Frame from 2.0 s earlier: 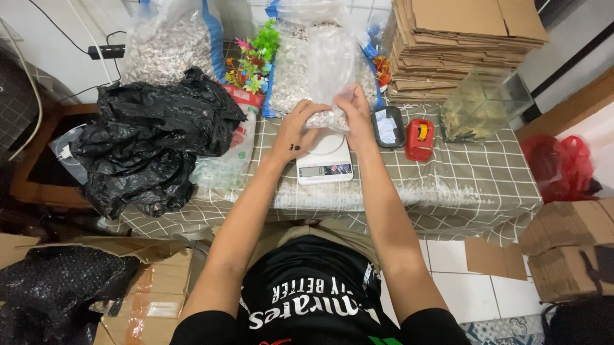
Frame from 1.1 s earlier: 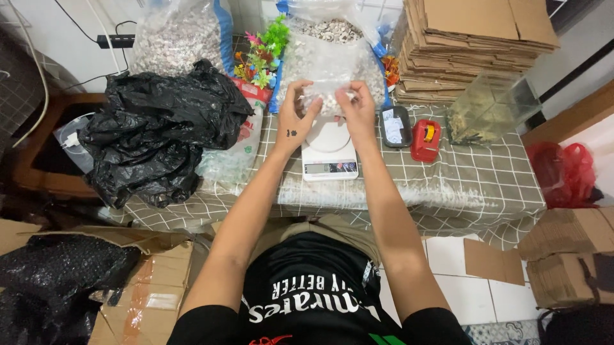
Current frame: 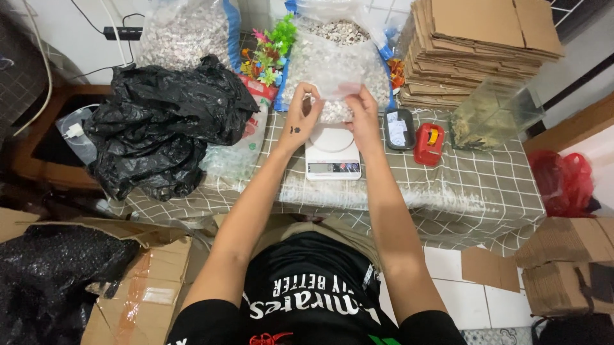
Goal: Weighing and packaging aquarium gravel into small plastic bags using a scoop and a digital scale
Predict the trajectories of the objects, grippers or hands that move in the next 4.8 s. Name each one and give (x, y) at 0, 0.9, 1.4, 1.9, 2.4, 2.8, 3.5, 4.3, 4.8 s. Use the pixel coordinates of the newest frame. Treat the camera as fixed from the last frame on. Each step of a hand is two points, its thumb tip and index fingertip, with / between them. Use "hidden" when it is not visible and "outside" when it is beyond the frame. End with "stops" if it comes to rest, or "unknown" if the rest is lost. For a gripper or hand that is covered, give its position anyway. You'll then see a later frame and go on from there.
small clear bag of gravel: (334, 105) (333, 95) (327, 99) (330, 105) (327, 111) (328, 119) stops
black plastic bag: (221, 103) (221, 103) (221, 103) (221, 103) (221, 103) (221, 103) (221, 103) (286, 78) (361, 85)
left hand: (320, 99)/(319, 96) (322, 109)/(329, 83) (327, 99)/(315, 80) (330, 103)/(329, 89) (320, 98)/(308, 115) (328, 102)/(320, 104) (305, 100)/(306, 94) (253, 81)/(259, 63) (293, 81)/(295, 66)
right hand: (344, 95)/(345, 88) (350, 98)/(355, 79) (346, 92)/(346, 88) (341, 95)/(343, 89) (334, 94)/(334, 105) (339, 98)/(340, 99) (340, 97)/(340, 102) (313, 92)/(325, 58) (386, 84)/(401, 78)

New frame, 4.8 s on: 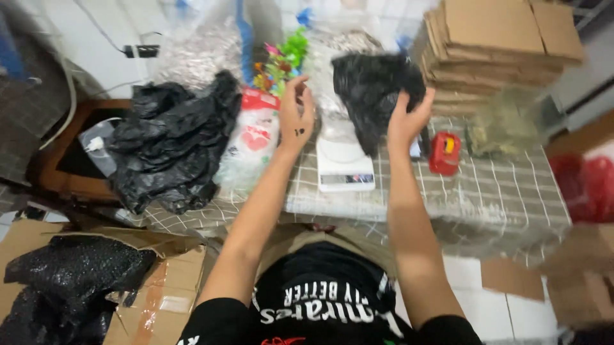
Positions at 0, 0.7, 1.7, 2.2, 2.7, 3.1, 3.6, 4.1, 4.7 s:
black plastic bag: (376, 93) (342, 96) (343, 99) (347, 97) (322, 105) (350, 109) (331, 111) (348, 110) (344, 110)
left hand: (308, 92)/(309, 78) (298, 93)/(297, 80) (323, 97)/(310, 71) (320, 101)/(317, 98) (298, 91)/(295, 94) (339, 122)/(348, 98) (314, 88)/(314, 82) (327, 113)/(317, 95) (324, 110)/(336, 90)
right hand: (402, 92)/(417, 85) (379, 90)/(384, 84) (376, 98)/(371, 100) (371, 96)/(384, 84) (339, 113)/(346, 105) (379, 93)/(375, 98) (338, 114)/(353, 101) (378, 97)/(376, 97) (356, 103)/(361, 101)

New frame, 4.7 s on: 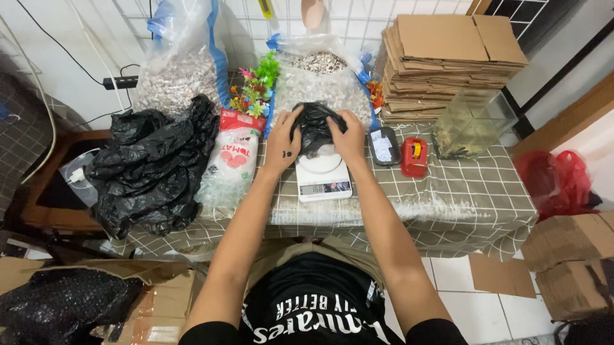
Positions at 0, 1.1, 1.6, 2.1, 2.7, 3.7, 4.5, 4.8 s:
small clear bag of gravel: (323, 151) (323, 151) (323, 151) (323, 151) (317, 135) (378, 101) (328, 124) (321, 136)
black plastic bag: (316, 126) (303, 124) (304, 121) (289, 114) (274, 101) (318, 120) (309, 143) (302, 141)
left hand: (296, 126)/(306, 108) (273, 110)/(278, 99) (279, 112)/(276, 94) (254, 113)/(242, 106) (247, 110)/(235, 94) (296, 125)/(293, 118) (315, 124)/(312, 130) (310, 121)/(307, 121)
right hand: (327, 118)/(331, 116) (324, 121)/(320, 113) (331, 120)/(333, 109) (321, 117)/(352, 93) (302, 137)/(319, 129) (376, 97)/(400, 92) (333, 107)/(335, 100) (325, 114)/(323, 114)

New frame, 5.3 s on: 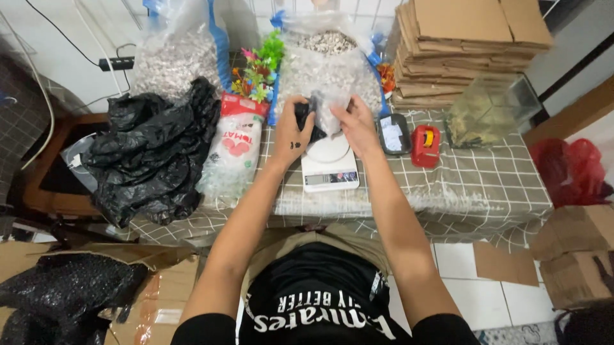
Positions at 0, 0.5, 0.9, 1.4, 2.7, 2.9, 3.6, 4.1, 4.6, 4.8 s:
small clear bag of gravel: (332, 112) (335, 106) (327, 109) (321, 116) (319, 104) (325, 120) (319, 128) (333, 128) (320, 124) (318, 123)
black plastic bag: (307, 117) (313, 116) (312, 121) (337, 117) (314, 132) (316, 141) (346, 128) (342, 122) (341, 101) (337, 100)
left hand: (311, 110)/(306, 100) (324, 116)/(323, 102) (336, 130)/(323, 113) (322, 122)/(320, 107) (308, 109)/(310, 93) (308, 123)/(310, 106) (302, 130)/(315, 104) (322, 131)/(329, 117) (317, 128)/(320, 119) (316, 128)/(318, 120)
right hand: (331, 108)/(337, 94) (332, 105)/(337, 92) (326, 109)/(330, 95) (321, 132)/(319, 108) (323, 105)/(321, 93) (328, 121)/(323, 106) (324, 126)/(313, 112) (355, 134)/(380, 94) (380, 89)/(382, 64) (327, 142)/(326, 114)

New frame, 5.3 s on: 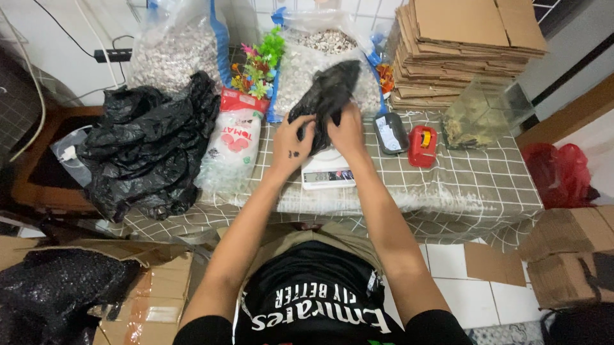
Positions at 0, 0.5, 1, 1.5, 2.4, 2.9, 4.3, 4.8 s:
black plastic bag: (326, 101) (348, 95) (328, 97) (331, 101) (310, 108) (311, 110) (362, 92) (340, 80)
left hand: (313, 123)/(316, 117) (316, 109)/(329, 99) (256, 83)/(255, 70) (305, 97)/(305, 94) (289, 93)/(289, 100) (262, 85)/(273, 82) (343, 129)/(325, 132) (329, 121)/(329, 105)
right hand: (329, 114)/(334, 103) (362, 108)/(358, 103) (362, 106)/(364, 100) (361, 101)/(364, 90) (321, 109)/(334, 93) (344, 98)/(350, 103) (411, 98)/(407, 92) (383, 95)/(384, 92)

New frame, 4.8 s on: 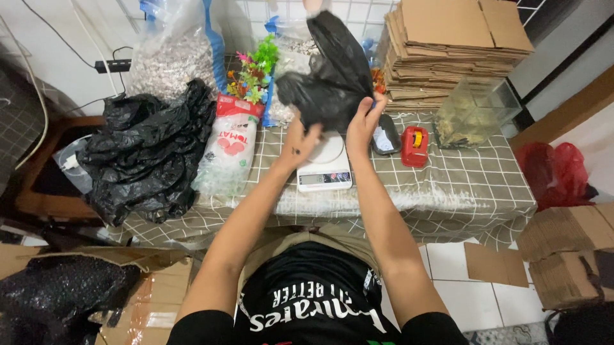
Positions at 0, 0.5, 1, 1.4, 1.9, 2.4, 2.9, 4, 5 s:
black plastic bag: (329, 84) (317, 83) (303, 93) (305, 98) (305, 97) (326, 81) (320, 85) (303, 75) (328, 95)
left hand: (320, 123)/(320, 108) (312, 98)/(300, 101) (293, 103)/(299, 125) (277, 83)/(269, 97) (246, 87)/(250, 89) (327, 116)/(308, 102) (318, 108)/(297, 95) (313, 108)/(296, 89) (315, 112)/(315, 108)
right hand: (371, 97)/(372, 94) (344, 93)/(346, 84) (324, 104)/(326, 100) (336, 98)/(334, 97) (346, 93)/(353, 93) (358, 93)/(364, 82) (336, 97)/(351, 86) (323, 102)/(329, 86) (346, 94)/(359, 78)

